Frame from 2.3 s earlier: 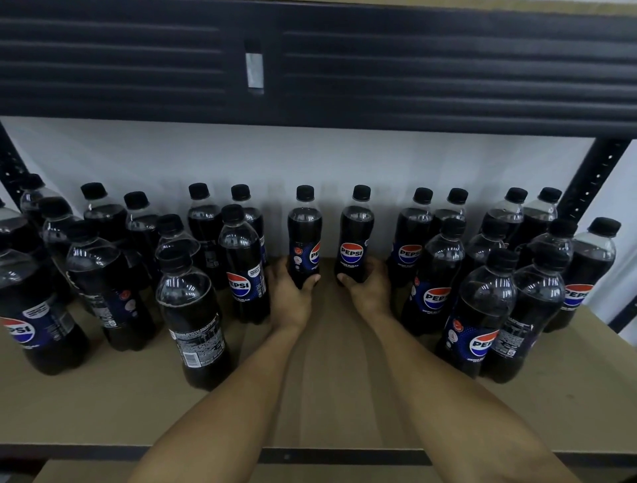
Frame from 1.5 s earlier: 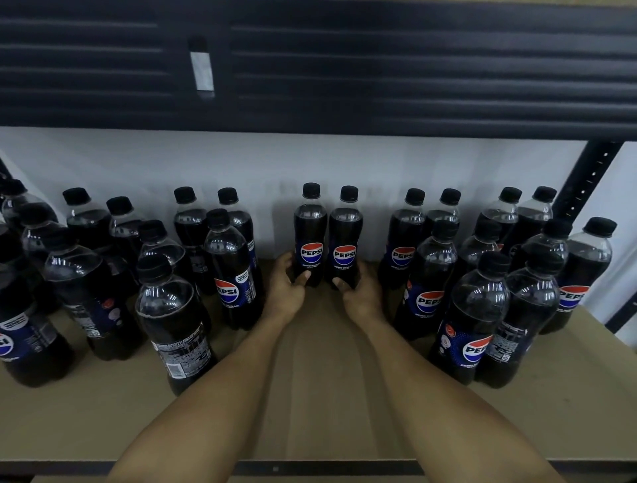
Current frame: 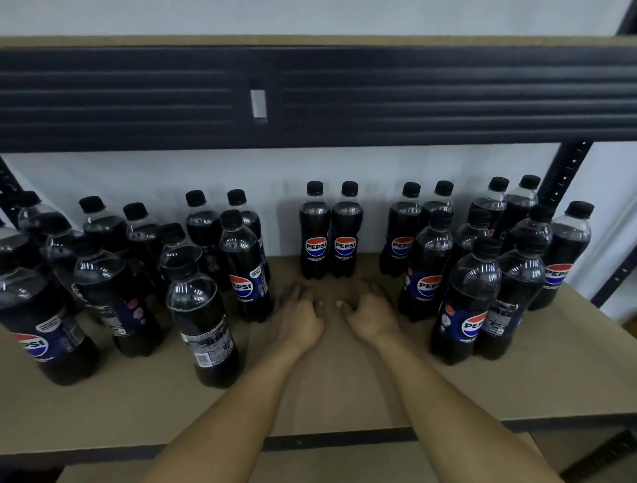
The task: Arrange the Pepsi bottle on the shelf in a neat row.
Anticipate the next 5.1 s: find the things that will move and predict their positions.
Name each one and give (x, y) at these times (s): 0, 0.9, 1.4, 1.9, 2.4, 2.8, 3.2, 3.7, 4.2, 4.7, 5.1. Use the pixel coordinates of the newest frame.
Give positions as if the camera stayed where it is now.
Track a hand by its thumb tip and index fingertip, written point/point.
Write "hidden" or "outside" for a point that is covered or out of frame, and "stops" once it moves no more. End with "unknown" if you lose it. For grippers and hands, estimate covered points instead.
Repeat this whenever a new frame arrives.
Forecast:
Pepsi bottle with black cap: (467, 303) (467, 303) (455, 307) (377, 315) (340, 314) (336, 312) (327, 281) (327, 271) stops
Pepsi bottle with black cap: (512, 298) (512, 298) (504, 300) (485, 310) (393, 296) (378, 271) (376, 270) (372, 266) stops
left hand: (319, 301)/(307, 283) (426, 366)/(407, 331) (480, 361)/(445, 326) (394, 373)/(377, 343) (358, 366)/(335, 330) (351, 362)/(326, 327) (338, 330)/(315, 302) (345, 307)/(311, 290) (341, 309)/(315, 290) (332, 311)/(318, 284) (333, 314)/(316, 286)
right hand: (340, 300)/(356, 280) (499, 346)/(513, 306) (490, 358)/(497, 325) (475, 361)/(479, 325) (384, 346)/(393, 302) (364, 314)/(379, 277) (370, 315)/(377, 281) (367, 315)/(376, 283) (354, 315)/(373, 275) (362, 312)/(373, 281) (361, 311)/(375, 282)

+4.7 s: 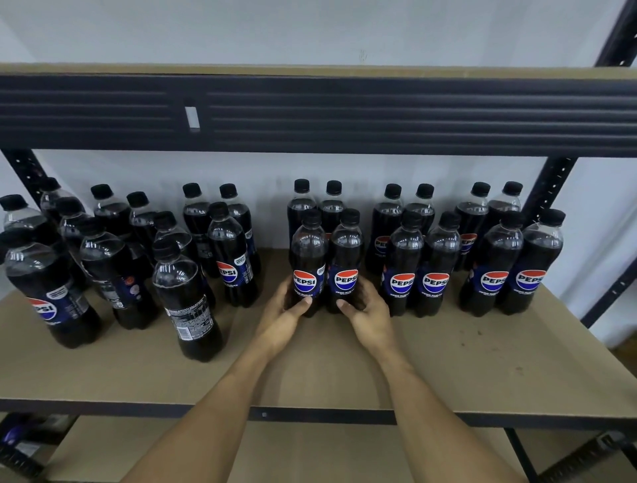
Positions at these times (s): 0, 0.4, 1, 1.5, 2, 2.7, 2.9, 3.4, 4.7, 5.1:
Pepsi bottle with black cap: (185, 302) (185, 302) (185, 302) (185, 302) (185, 302) (185, 302) (185, 302) (185, 302) (275, 311) (376, 302)
Pepsi bottle with black cap: (231, 256) (231, 256) (231, 256) (231, 256) (231, 256) (231, 256) (231, 256) (231, 256) (397, 313) (421, 302)
left hand: (310, 301)/(299, 275) (311, 305)/(298, 278) (318, 302)/(296, 278) (313, 302)/(292, 279) (312, 303)/(290, 278) (303, 334)/(287, 308) (304, 347)/(290, 317) (198, 355)/(153, 327) (279, 367)/(263, 329) (378, 357)/(358, 315)
right hand: (339, 305)/(352, 276) (337, 303)/(353, 277) (337, 304)/(353, 277) (329, 305)/(350, 276) (329, 308)/(347, 278) (340, 340)/(355, 309) (344, 348)/(351, 322) (290, 363)/(296, 335) (375, 348)/(413, 311) (399, 338)/(435, 302)

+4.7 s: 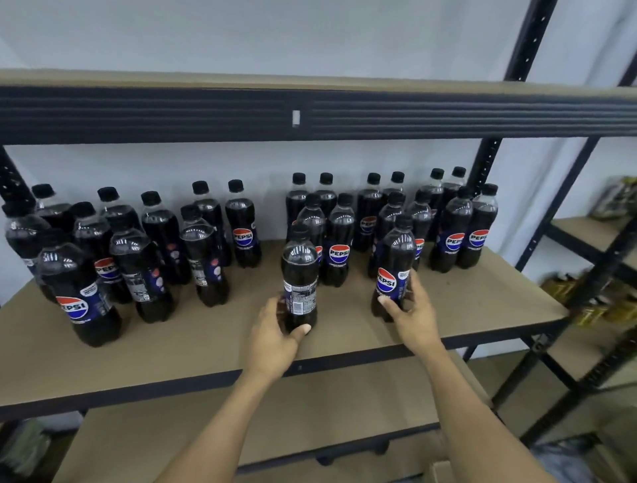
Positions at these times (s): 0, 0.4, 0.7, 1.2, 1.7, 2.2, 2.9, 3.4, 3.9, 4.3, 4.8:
Pepsi bottle with black cap: (301, 279) (377, 264) stops
Pepsi bottle with black cap: (394, 269) (409, 260) stops
Pepsi bottle with black cap: (204, 257) (204, 257) (204, 257) (204, 257) (200, 255) (180, 277) (123, 294) stops
left hand: (308, 326)/(289, 297) (382, 307)/(361, 278) (386, 303)/(364, 274) (331, 332)/(318, 316) (225, 295)/(190, 277) (206, 317)/(183, 297) (157, 340)/(116, 323) (232, 296)/(222, 274) (228, 299)/(221, 282) (215, 295)/(206, 279) (234, 247)/(203, 240)
right hand: (380, 299)/(404, 268) (395, 291)/(418, 260) (398, 291)/(419, 260) (381, 330)/(389, 324) (271, 329)/(276, 305) (250, 315)/(258, 293) (251, 315)/(259, 293) (252, 311)/(265, 291) (259, 295)/(271, 276) (235, 260)/(253, 241) (241, 256)/(254, 238)

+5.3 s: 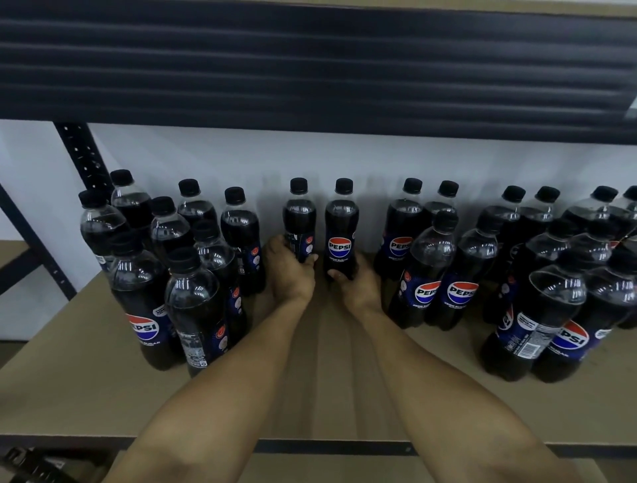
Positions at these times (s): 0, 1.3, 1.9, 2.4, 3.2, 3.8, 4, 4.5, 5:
Pepsi bottle with black cap: (198, 315) (198, 315) (198, 315) (198, 315) (198, 315) (198, 315) (198, 315) (197, 318) (182, 321)
left hand: (315, 257)/(290, 243) (319, 274)/(299, 257) (312, 272)/(299, 251) (310, 271)/(298, 252) (318, 328)/(309, 307) (307, 362)/(302, 329) (308, 359)/(302, 328) (227, 367)/(185, 355) (201, 369)/(184, 338)
right hand: (330, 271)/(344, 252) (333, 270)/(345, 248) (334, 270)/(348, 248) (333, 270)/(348, 250) (329, 303)/(343, 279) (389, 373)/(396, 349) (382, 375)/(387, 346) (362, 373)/(356, 344) (247, 348)/(261, 309)

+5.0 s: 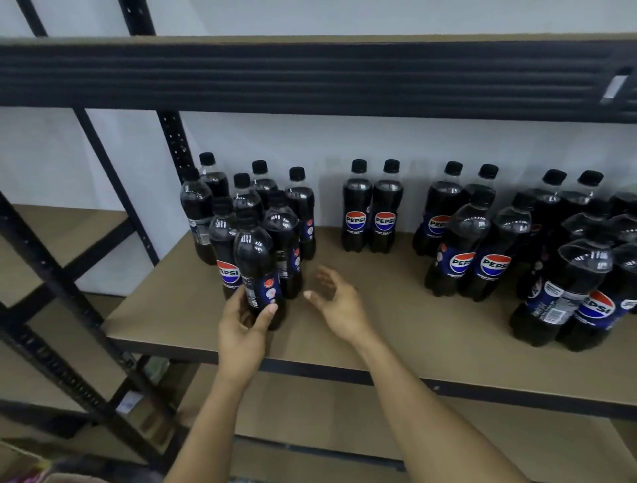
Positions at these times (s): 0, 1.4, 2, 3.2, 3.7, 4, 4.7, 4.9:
Pepsi bottle with black cap: (258, 271) (277, 269) (345, 241) (344, 242) (343, 239) (342, 238) (346, 241) (348, 240)
Pepsi bottle with black cap: (284, 245) (397, 244) stops
left hand: (274, 305)/(262, 282) (286, 317)/(270, 280) (356, 280)/(336, 250) (349, 279)/(332, 255) (371, 275)/(327, 260) (368, 273)/(326, 264) (344, 285)/(335, 254) (362, 281)/(335, 247)
right hand: (306, 297)/(316, 269) (387, 283)/(402, 258) (389, 281)/(406, 257) (372, 275)/(409, 264) (386, 280)/(408, 257) (382, 279)/(412, 257) (392, 278)/(410, 254) (392, 282)/(409, 253)

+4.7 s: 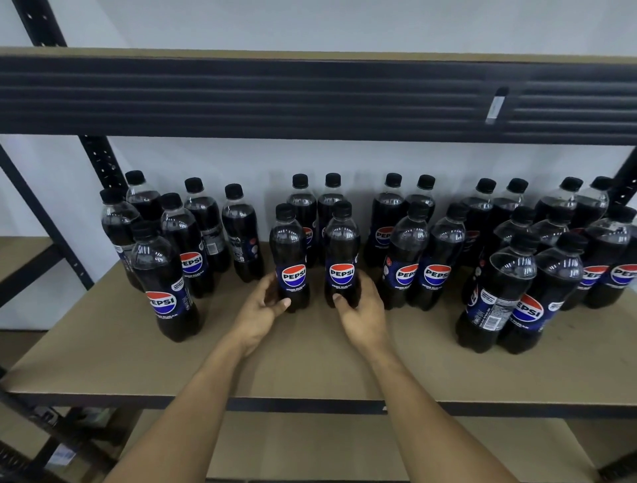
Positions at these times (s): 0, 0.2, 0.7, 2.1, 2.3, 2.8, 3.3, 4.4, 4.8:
Pepsi bottle with black cap: (290, 259) (290, 258) (294, 257) (302, 254) stops
left hand: (289, 305)/(280, 273) (307, 300)/(279, 266) (311, 297)/(283, 274) (311, 299)/(288, 274) (311, 300)/(289, 276) (313, 314)/(288, 288) (368, 328)/(355, 301) (397, 308)/(376, 287) (499, 348)/(463, 303)
right hand: (337, 295)/(355, 268) (337, 298)/(353, 267) (335, 301)/(353, 270) (334, 296)/(352, 267) (335, 296)/(353, 268) (342, 323)/(358, 293) (414, 356)/(411, 329) (462, 355)/(459, 343) (520, 333)/(546, 307)

